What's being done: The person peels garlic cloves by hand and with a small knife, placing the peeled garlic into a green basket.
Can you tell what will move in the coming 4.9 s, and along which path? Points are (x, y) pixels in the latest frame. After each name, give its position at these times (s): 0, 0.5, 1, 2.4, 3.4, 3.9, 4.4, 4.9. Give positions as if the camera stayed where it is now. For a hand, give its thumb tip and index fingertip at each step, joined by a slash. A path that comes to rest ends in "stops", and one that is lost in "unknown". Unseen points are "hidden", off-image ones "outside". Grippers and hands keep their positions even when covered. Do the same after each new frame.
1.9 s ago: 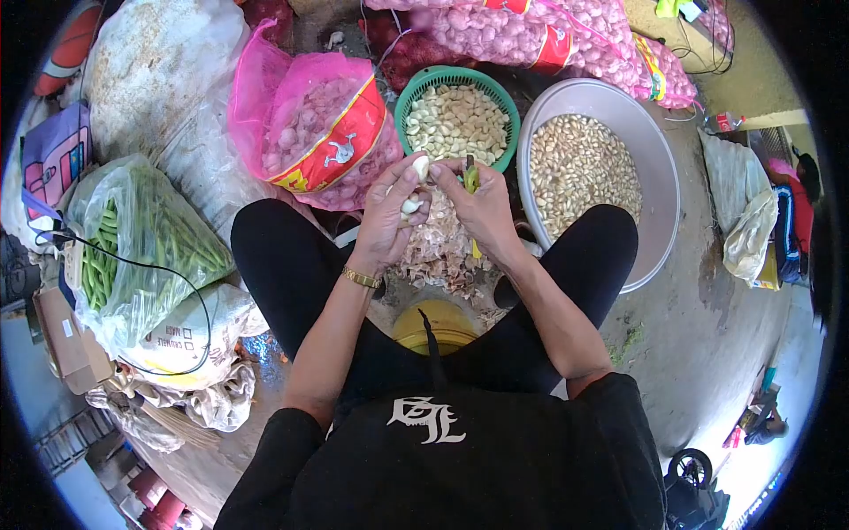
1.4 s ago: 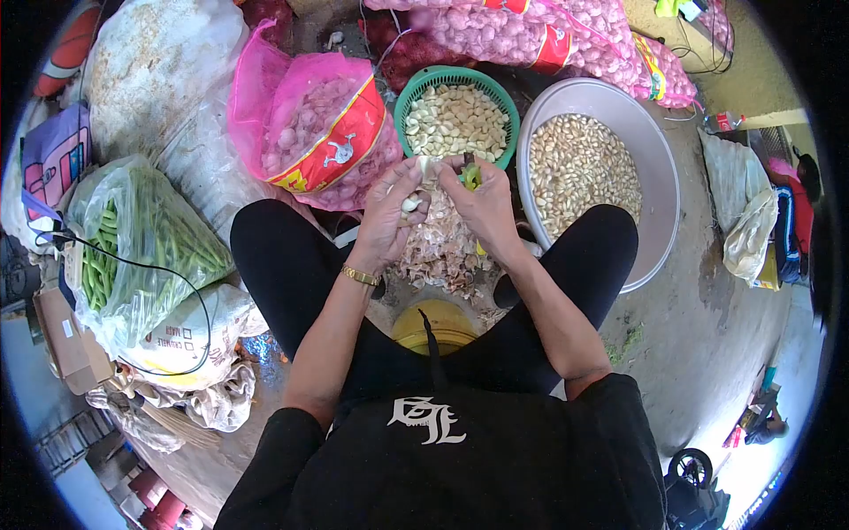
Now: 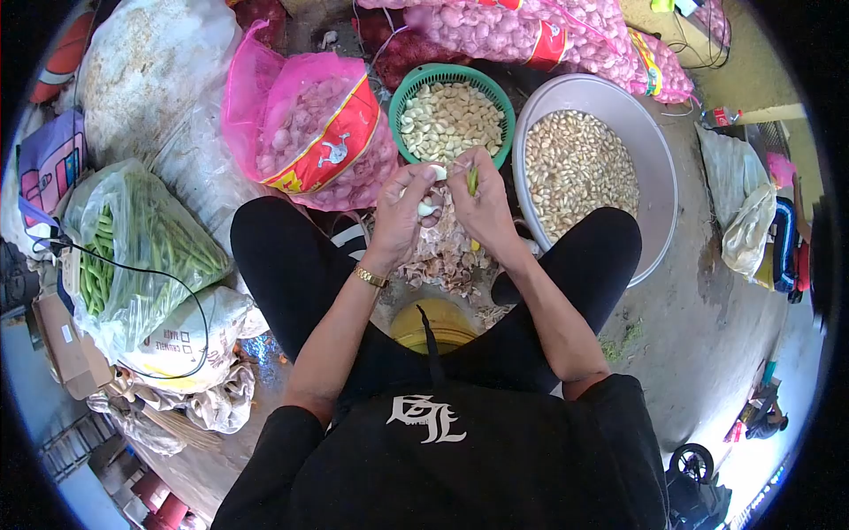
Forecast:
small yellow-handled knife: (472, 184) (478, 209) (471, 183) (478, 217) (491, 231) (480, 164) (503, 234) (503, 240)
single garlic clove: (438, 172) (414, 152) (426, 176) (435, 159) (426, 156) (440, 176) stops
handful of garlic cloves: (422, 207) (411, 169) (416, 195) (410, 198) (395, 183) (415, 196) (412, 204) (416, 205)
left hand: (429, 171)/(439, 169) (410, 119)/(417, 120) (414, 152)/(438, 162) (421, 165)/(427, 153) (423, 178)/(416, 156) (441, 184)/(445, 166) (425, 175)/(428, 162) (432, 181)/(435, 166)
right hand: (448, 174)/(456, 166) (462, 213)/(467, 203) (446, 182)/(447, 161) (462, 154)/(452, 186) (457, 155)/(450, 177) (451, 157)/(449, 166) (453, 166)/(451, 177) (456, 163)/(449, 185)

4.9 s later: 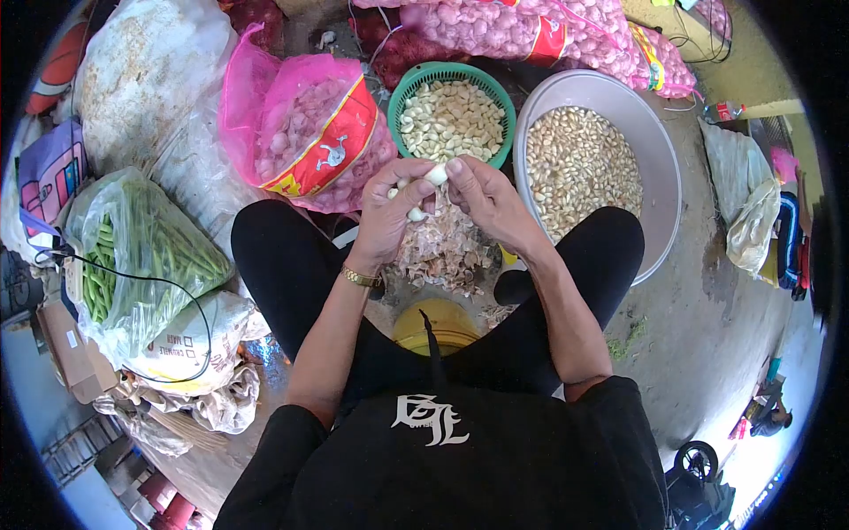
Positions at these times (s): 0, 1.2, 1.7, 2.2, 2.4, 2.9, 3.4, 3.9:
small yellow-handled knife: (501, 244) (469, 212) (482, 212) (484, 199) (482, 188) (478, 205) (482, 179) (482, 213)
single garlic clove: (436, 174) (403, 164) (403, 162) (408, 159) (423, 161) (431, 156) (428, 162) (430, 165)
handful of garlic cloves: (413, 209) (396, 216) (391, 217) (391, 211) (407, 211) (404, 199) (416, 211) (416, 211)
left hand: (428, 185)/(431, 170) (405, 181)/(407, 152) (397, 176)/(412, 152) (389, 168)/(407, 156) (405, 170)/(416, 161) (424, 174)/(427, 164) (413, 165)/(426, 161) (410, 163)/(432, 168)
right hand: (452, 167)/(446, 188) (448, 222)/(460, 214) (456, 221)/(474, 205) (455, 204)/(461, 189) (443, 179)/(441, 170) (446, 164)/(441, 164) stops

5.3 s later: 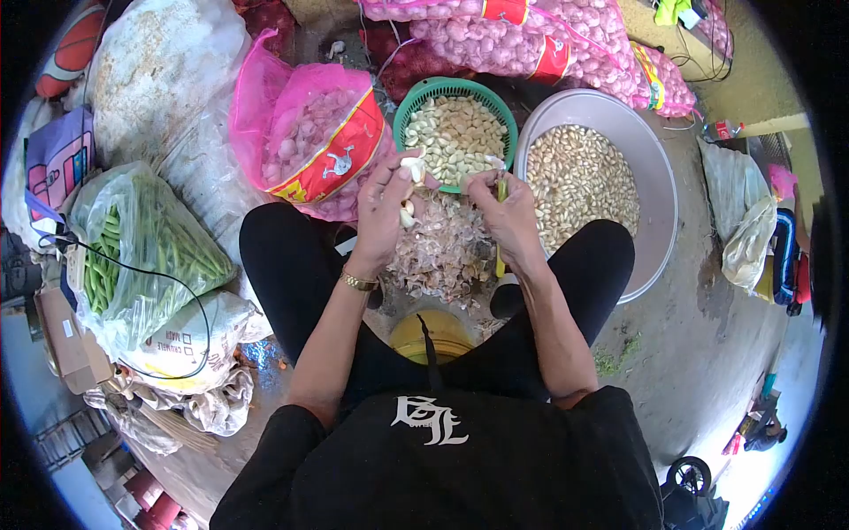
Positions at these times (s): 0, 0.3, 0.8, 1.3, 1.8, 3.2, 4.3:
small yellow-handled knife: (501, 219) (493, 201) (494, 187) (477, 218) (480, 223) (493, 241) (468, 242)
single garlic clove: (414, 168) (433, 177) (446, 172) (421, 189) (401, 197) (403, 202) (420, 189)
handful of garlic cloves: (406, 212) (418, 223) (420, 211) (399, 235) (387, 252) (388, 254) (407, 240)
left hand: (406, 171)/(419, 156) (428, 183)/(436, 164) (443, 182)/(451, 162) (419, 201)/(427, 183) (392, 202)/(409, 179) (400, 208)/(407, 192) (420, 195)/(426, 173)
right hand: (469, 183)/(470, 188) (454, 183)/(452, 178) (462, 175)/(469, 180) (442, 206)/(442, 191) (458, 223)/(466, 209) (443, 220)/(457, 208) (453, 245)/(454, 224)

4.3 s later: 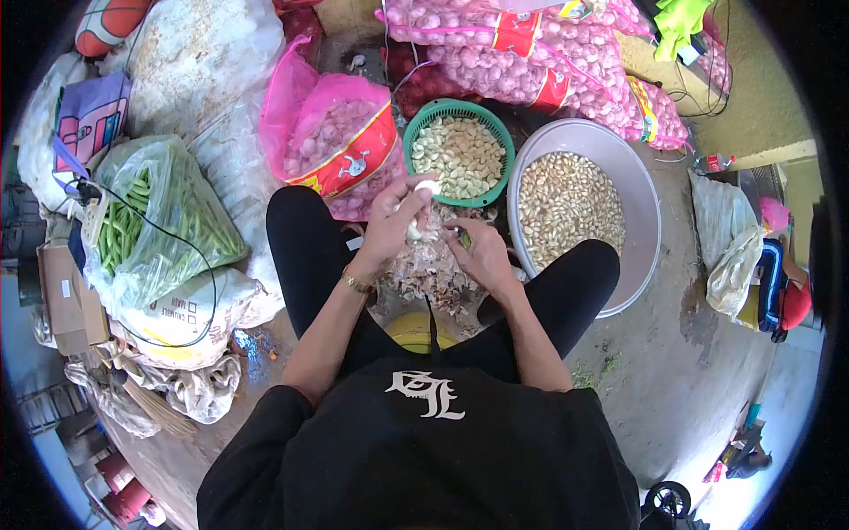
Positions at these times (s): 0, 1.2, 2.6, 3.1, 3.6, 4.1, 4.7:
small yellow-handled knife: (463, 238) (477, 207) (457, 213) (467, 206) (469, 219) (479, 221) (491, 215)
single garlic clove: (427, 188) (434, 200) (436, 206) (436, 193) (414, 185) (426, 193) (443, 201)
handful of garlic cloves: (413, 229) (412, 223) (418, 236) (425, 234) (399, 226) (404, 229) (404, 211)
left hand: (427, 192)/(433, 176) (431, 195)/(440, 197) (436, 200)/(442, 212) (436, 196)/(446, 190) (404, 187)/(419, 183) (414, 193)/(427, 193) (435, 205)/(441, 198)
right hand: (450, 240)/(452, 223) (448, 207)/(451, 196) (446, 218)/(458, 213) (453, 210)/(471, 207) (454, 230)/(475, 226) (456, 224)/(470, 210) (455, 202)/(448, 197)

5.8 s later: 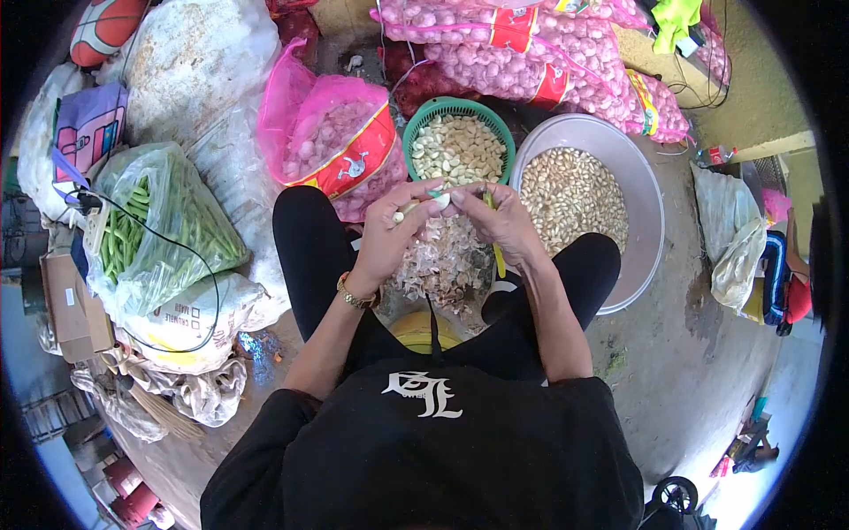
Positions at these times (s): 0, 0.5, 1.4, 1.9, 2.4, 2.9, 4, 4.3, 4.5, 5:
small yellow-handled knife: (494, 228) (491, 217) (482, 211) (480, 212) stops
left hand: (434, 204)/(441, 191) (439, 216)/(442, 198) (438, 196)/(444, 193) (433, 202)/(434, 199) (434, 202)/(437, 200) (433, 204)/(438, 196) (428, 204)/(425, 203) (424, 199)/(427, 199) (417, 194)/(422, 196) (430, 199)/(429, 190)
right hand: (456, 201)/(452, 205) (453, 209)/(448, 207) (446, 206)/(450, 189) (446, 215)/(448, 202) (449, 211)/(452, 196) (446, 213)/(449, 202) (445, 208)/(444, 199) (446, 202)/(444, 194) stops

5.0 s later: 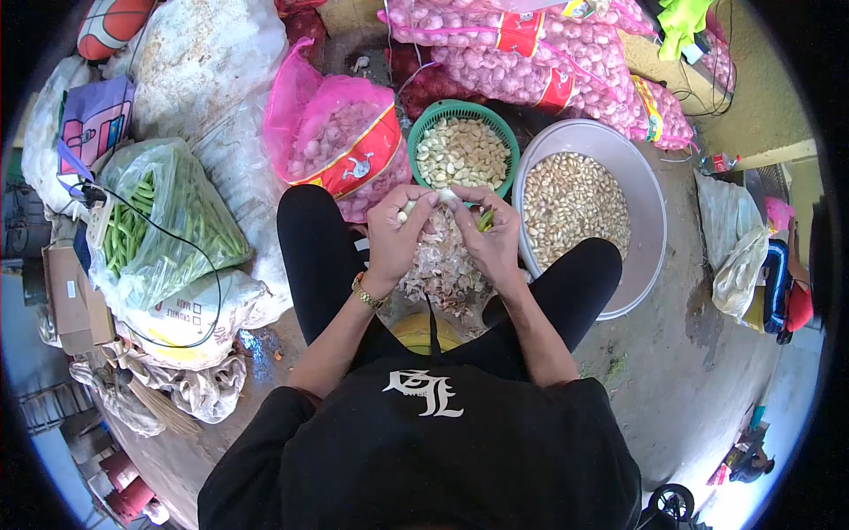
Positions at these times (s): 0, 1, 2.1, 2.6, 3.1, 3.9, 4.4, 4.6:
small yellow-handled knife: (486, 221) (496, 237) (484, 221) (472, 234) (475, 237) (475, 205) (482, 225) (483, 218)
single garlic clove: (446, 195) (471, 185) hidden hidden hidden hidden hidden hidden
handful of garlic cloves: (405, 212) (404, 234) (409, 222) (423, 228) (425, 165) (422, 212) (423, 200) (420, 205)
left hand: (434, 201)/(433, 192) (429, 236)/(416, 232) (434, 205)/(444, 209) (452, 223)/(453, 228) (449, 159)/(442, 172) (429, 172)/(441, 187) (437, 189)/(443, 185) (429, 186)/(440, 189)
right hand: (455, 204)/(455, 191) (480, 188)/(478, 182) (458, 207)/(458, 182) (461, 240)/(458, 212) (468, 246)/(465, 234) (444, 208)/(451, 203) (474, 184)/(465, 190) (469, 189)/(464, 198)

